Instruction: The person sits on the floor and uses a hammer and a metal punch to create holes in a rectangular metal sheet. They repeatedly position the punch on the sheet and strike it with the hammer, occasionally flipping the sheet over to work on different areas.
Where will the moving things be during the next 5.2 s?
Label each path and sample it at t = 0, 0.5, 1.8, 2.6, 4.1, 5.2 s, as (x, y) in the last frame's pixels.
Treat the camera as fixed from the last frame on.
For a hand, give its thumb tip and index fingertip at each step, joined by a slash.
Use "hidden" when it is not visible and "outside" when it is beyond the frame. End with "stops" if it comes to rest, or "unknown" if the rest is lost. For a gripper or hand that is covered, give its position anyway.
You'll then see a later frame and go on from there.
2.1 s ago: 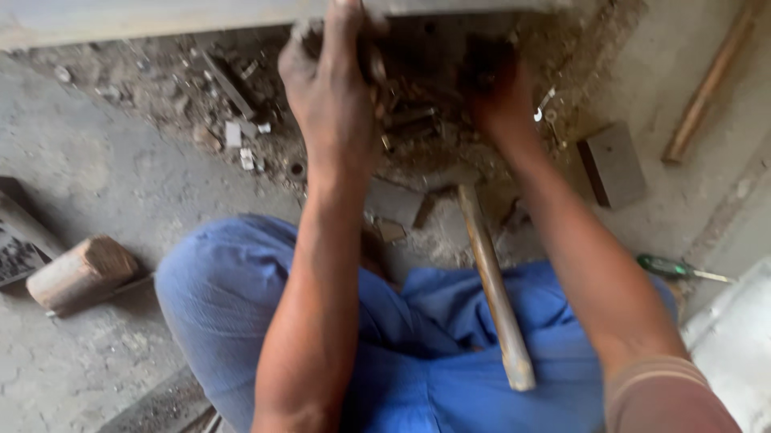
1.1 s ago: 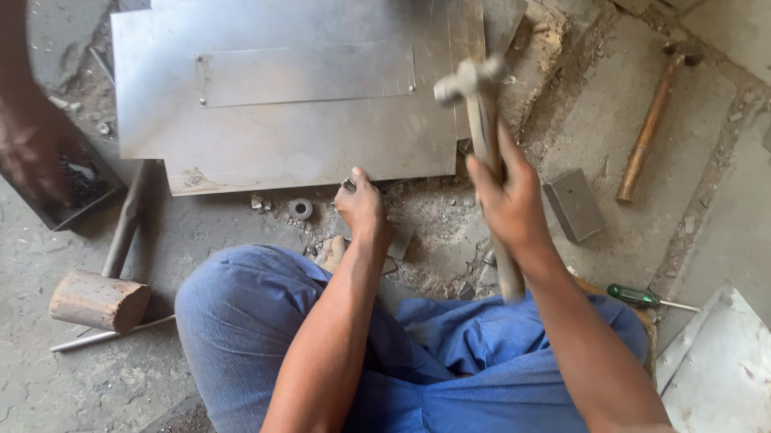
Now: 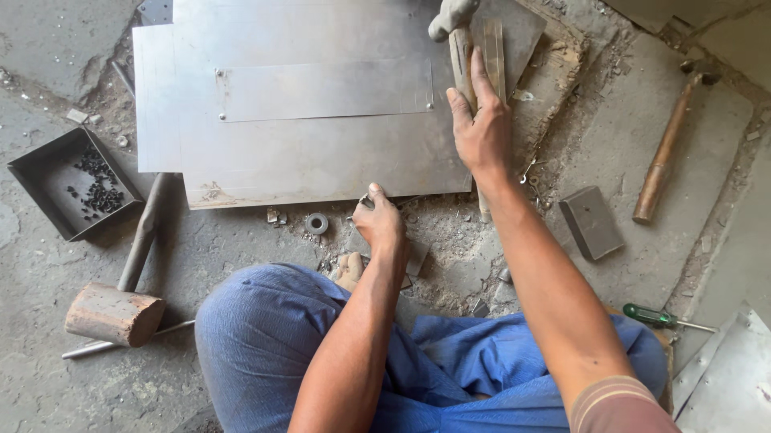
large ball-peen hammer with pale wooden handle: (469, 94) (471, 102) (602, 25) (469, 33) (515, 28) (511, 357)
notched metal sheet with riveted strip: (323, 93) (325, 88) (312, 74) (312, 74) (312, 74) (296, 71)
slim steel punch: (366, 201) (368, 200) (436, 23) (430, 17) (384, 37) (248, 191)
left hand: (372, 183)/(383, 198) (374, 182)/(386, 203) (432, 35)/(435, 13) (427, 31)/(427, 14) (392, 41)/(387, 32) (251, 165)/(254, 174)
right hand: (450, 94)/(477, 55) (449, 97)/(473, 57) (564, 71)/(596, 21) (490, 72)/(514, 9) (529, 79)/(545, 31) (460, 282)/(456, 252)

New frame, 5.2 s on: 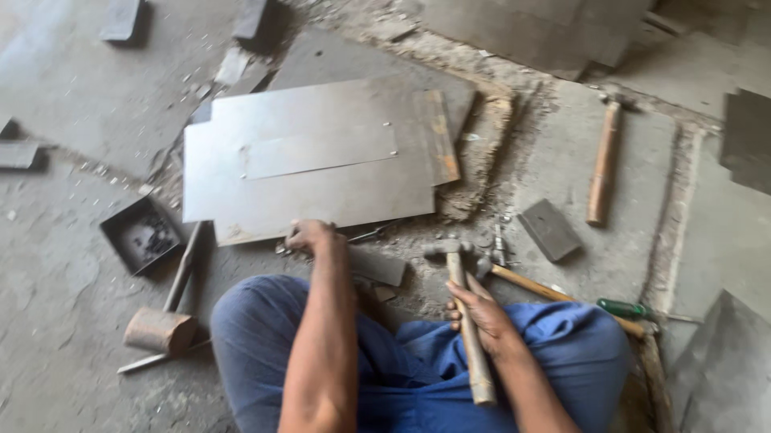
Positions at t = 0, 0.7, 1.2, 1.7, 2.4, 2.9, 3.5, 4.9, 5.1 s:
large ball-peen hammer with pale wooden handle: (465, 313) (468, 307) (471, 296) (470, 288) (487, 334) (487, 335) (477, 333) (458, 314) (458, 314)
notched metal sheet with riveted strip: (319, 154) (407, 140) (424, 149) stops
slim steel punch: (289, 244) (385, 210) (222, 129) (146, 216) (148, 232) (149, 244) (145, 246) (418, 203) (388, 201)
left hand: (291, 223)/(294, 232) (360, 194)/(360, 198) (239, 116)/(247, 113) (148, 216)/(142, 217) (164, 248)/(154, 252) (164, 248)/(153, 244) (174, 247)/(150, 251) (428, 212)/(425, 206) (411, 199)/(405, 216)
right hand: (449, 286)/(449, 268) (447, 283)/(451, 267) (464, 275)/(466, 266) (463, 273)/(468, 265) (456, 301)/(460, 288) (456, 302)/(458, 292) (450, 301)/(454, 292) (465, 218)/(439, 219) (454, 229)/(441, 227)

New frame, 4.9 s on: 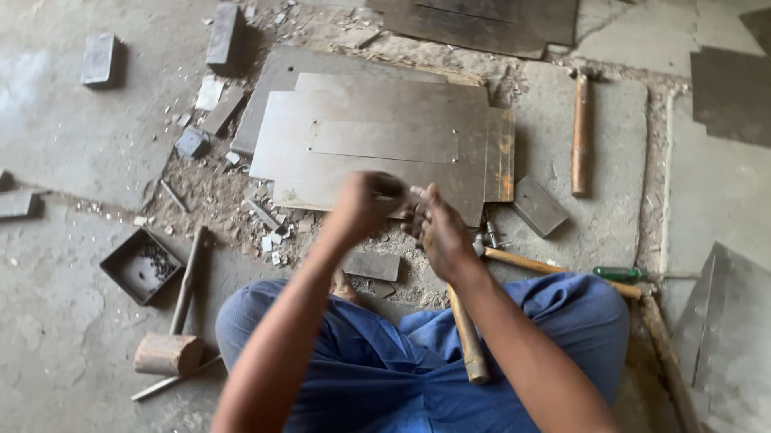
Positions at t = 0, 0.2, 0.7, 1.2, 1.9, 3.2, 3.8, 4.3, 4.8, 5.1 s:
large ball-peen hammer with pale wooden handle: (460, 307) (460, 307) (460, 307) (460, 307) (460, 307) (468, 296) (399, 139) (397, 136) (421, 142) (404, 57)
notched metal sheet with riveted strip: (385, 142) (385, 142) (358, 125) (395, 99) (349, 134) (375, 133) (377, 133) (368, 127) stops
slim steel punch: (385, 186) (360, 190) (372, 183) (382, 177) (337, 161) (358, 207) (352, 216) (328, 137) (366, 99) (378, 109)
left hand: (397, 192)/(394, 187) (381, 184)/(381, 202) (344, 180)/(351, 194) (383, 159)/(397, 176) (345, 145)/(359, 168) (360, 192)/(373, 206) (350, 196)/(349, 211) (336, 129)/(324, 127) (376, 107)/(373, 98) (381, 117)/(378, 104)
right hand: (434, 191)/(412, 197) (430, 204)/(418, 205) (394, 225)/(392, 231) (312, 162)/(309, 171) (414, 248)/(417, 242) (447, 287)/(457, 264) (397, 149)/(409, 114) (396, 150)/(406, 115) (422, 158)/(434, 120) (409, 106)/(420, 56)

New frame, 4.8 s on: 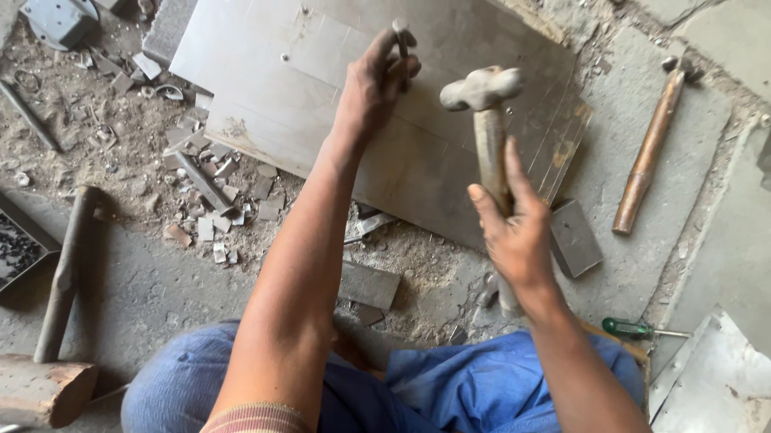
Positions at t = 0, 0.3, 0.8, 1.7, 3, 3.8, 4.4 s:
large ball-peen hammer with pale wooden handle: (494, 180) hidden hidden (472, 143) (714, 206) outside outside
notched metal sheet with riveted strip: (392, 96) (392, 96) (392, 96) (392, 96) (392, 96) (407, 85) (476, 116)
slim steel punch: (401, 42) (420, 74) (427, 72) (365, 52) (367, 56) (405, 258) (405, 258)
left hand: (409, 62)/(410, 43) (417, 85)/(422, 63) (418, 83)/(426, 65) (384, 55)/(371, 49) (385, 61)/(374, 55) (373, 213)/(376, 169) (420, 68)/(399, 86)
right hand: (474, 191)/(509, 138) (550, 163)/(654, 105) (500, 142)/(550, 57) (530, 136)/(541, 112) (543, 150)/(646, 77) (448, 363)/(440, 327) (446, 370)/(443, 337)

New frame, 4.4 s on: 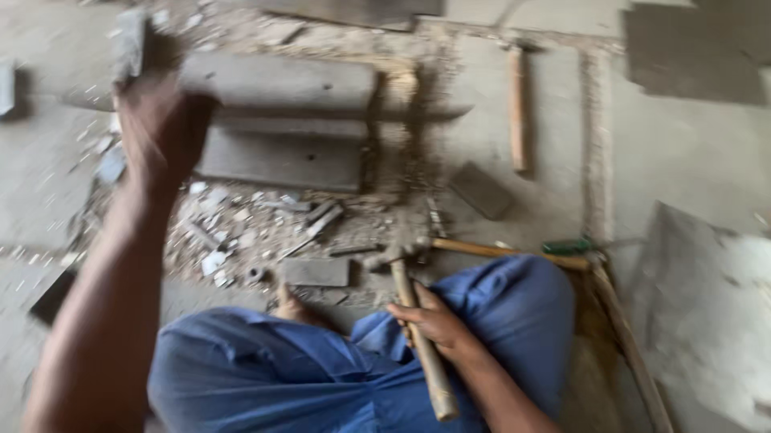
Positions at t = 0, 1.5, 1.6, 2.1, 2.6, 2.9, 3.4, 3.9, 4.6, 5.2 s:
large ball-peen hammer with pale wooden handle: (416, 322) (305, 142) (304, 123) (357, 144) (283, 161) (247, 73) (247, 90) (334, 220) (409, 314) (403, 315)
notched metal sheet with riveted strip: (277, 111) (251, 169) (252, 167) (267, 159) (280, 135) (300, 115) (310, 112) (306, 114) (170, 130) (233, 114)
left hand: (219, 98)/(217, 111) (173, 216)/(109, 216) (173, 212)/(108, 210) (177, 195)/(116, 200) (206, 177)/(137, 171) (220, 161)/(154, 152) (213, 155)/(204, 171) (202, 150)/(190, 167) (15, 123)/(76, 129) (282, 223)/(291, 226)
right hand: (388, 308)/(393, 290) (305, 139)/(291, 89) (307, 129)/(295, 77) (354, 153)/(364, 102) (285, 170)/(285, 123) (255, 114)/(265, 62) (268, 126)/(262, 70) (322, 228)/(335, 185) (378, 305)/(386, 271) (373, 307)/(380, 272)

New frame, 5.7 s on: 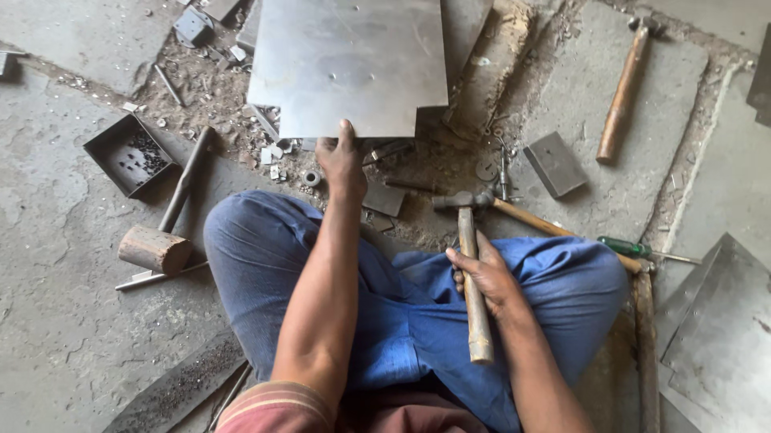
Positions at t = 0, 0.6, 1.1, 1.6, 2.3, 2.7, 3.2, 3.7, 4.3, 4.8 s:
large ball-peen hammer with pale wooden handle: (471, 271) (486, 266) outside (638, 128) (587, 158) (587, 158) (587, 158) (598, 162) (622, 176) (530, 138)
notched metal sheet with riveted strip: (352, 30) (355, 47) stops
thick steel punch with flared head: (389, 150) hidden hidden hidden hidden hidden (417, 136) (400, 105) (354, 23) (361, 31)
left hand: (345, 126)/(345, 134) (406, 175)/(399, 172) (415, 200)/(395, 163) (403, 184)/(395, 159) (412, 188)/(406, 169) (420, 167)/(415, 159) (434, 161)/(436, 155) (425, 115)/(417, 98) (369, 39)/(371, 31) (382, 51)/(383, 44)
right hand: (447, 253)/(454, 229) (464, 244)/(475, 218) outside (591, 140)/(628, 126) (549, 159)/(548, 152) (444, 112)/(444, 101) (466, 127)/(468, 110) (579, 173)/(616, 164) (641, 157)/(622, 162) (519, 136)/(529, 113)

